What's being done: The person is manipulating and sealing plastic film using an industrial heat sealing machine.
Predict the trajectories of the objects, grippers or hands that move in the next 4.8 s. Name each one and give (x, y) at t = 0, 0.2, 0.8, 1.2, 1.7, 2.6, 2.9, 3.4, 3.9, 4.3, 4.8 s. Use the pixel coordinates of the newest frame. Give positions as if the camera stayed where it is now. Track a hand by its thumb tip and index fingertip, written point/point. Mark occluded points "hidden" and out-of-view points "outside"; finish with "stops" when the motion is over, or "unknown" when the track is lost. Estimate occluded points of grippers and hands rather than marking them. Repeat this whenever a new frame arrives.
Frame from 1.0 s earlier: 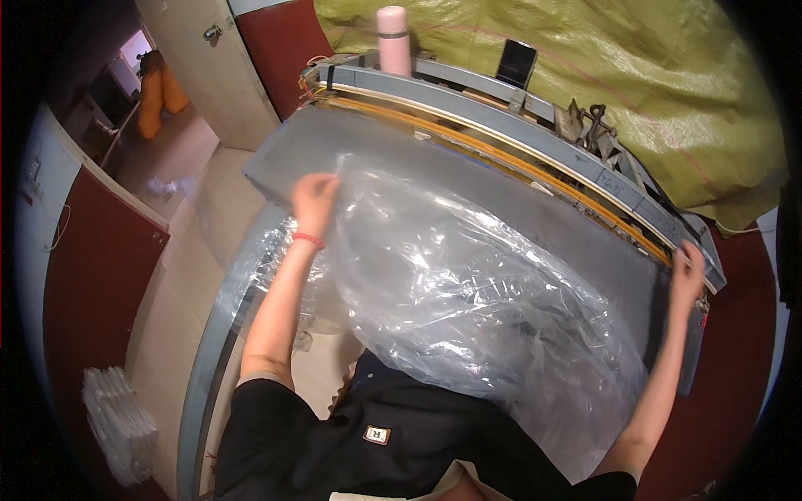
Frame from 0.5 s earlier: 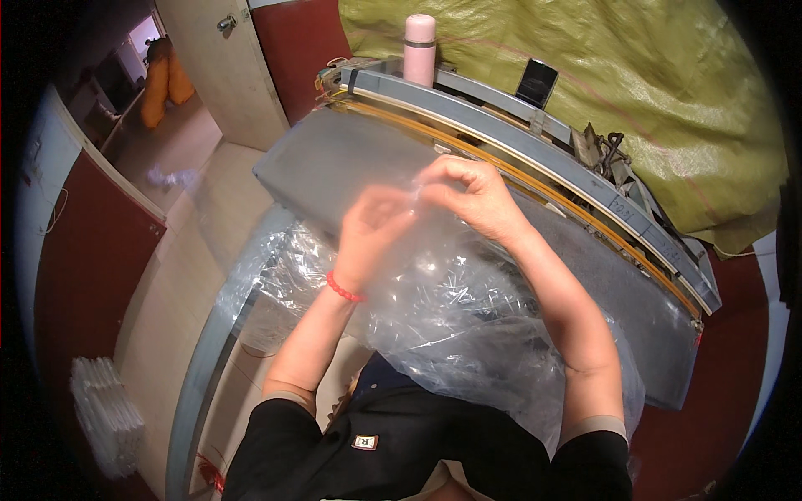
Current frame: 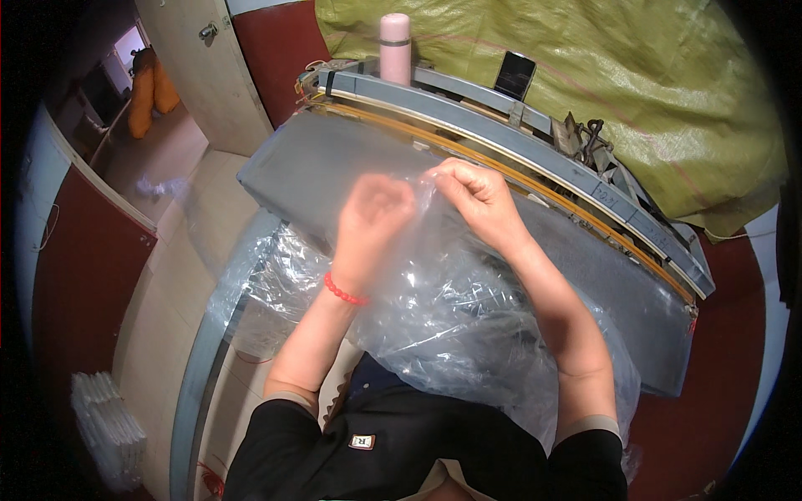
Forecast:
clear plastic film: (445, 301) (448, 306) (464, 290) (459, 274) (510, 307) (572, 374) (577, 374) (562, 374) (559, 377) (506, 339) (447, 298)
left hand: (413, 207)/(397, 191) (419, 210)/(400, 194) (224, 225)/(229, 224) (321, 173)/(308, 145) (322, 127)/(305, 120) (565, 390)/(576, 380) (575, 382)/(581, 380) (563, 394)/(566, 382) (489, 368)/(526, 343) (263, 247)/(285, 228) (340, 209)/(354, 194)
right hand: (435, 186)/(429, 183) (435, 200)/(433, 198) (673, 260)/(672, 256) (690, 336)/(690, 333) (686, 360)/(689, 361) (683, 350)/(682, 356) (685, 351)/(682, 356) (684, 347)/(682, 353) (684, 345)/(683, 348) (686, 353)/(686, 352) (688, 357)/(687, 359)

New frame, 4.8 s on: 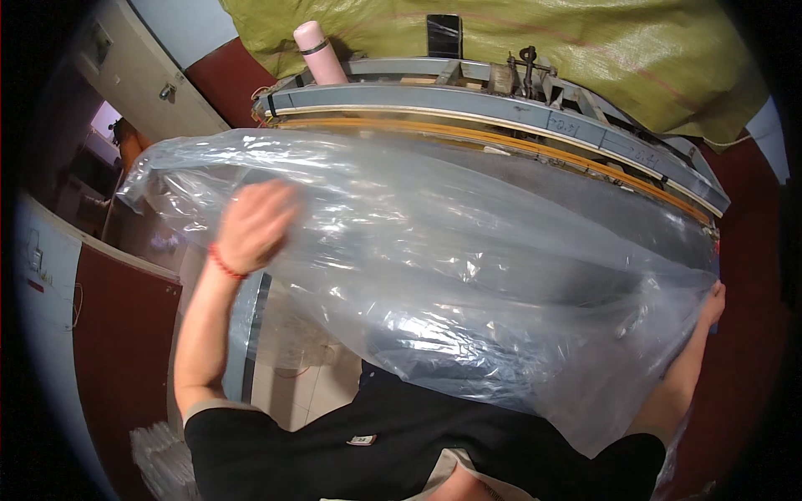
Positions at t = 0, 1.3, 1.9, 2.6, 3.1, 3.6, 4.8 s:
clear plastic film: (451, 276) (509, 271) (509, 261) (465, 253) (475, 280) (482, 283) (504, 255)
left hand: (288, 221)/(292, 204) (315, 126)/(318, 131) (307, 124)/(306, 129) (257, 149)/(253, 148) (360, 248)/(350, 204) (339, 171)/(330, 163) (307, 124)/(308, 127)
right hand: (718, 282)/(718, 283) (728, 255)/(728, 252) (698, 214)/(699, 219) (559, 166)/(569, 155) (692, 266)/(691, 274) (697, 280)/(696, 285) (696, 215)/(695, 218)

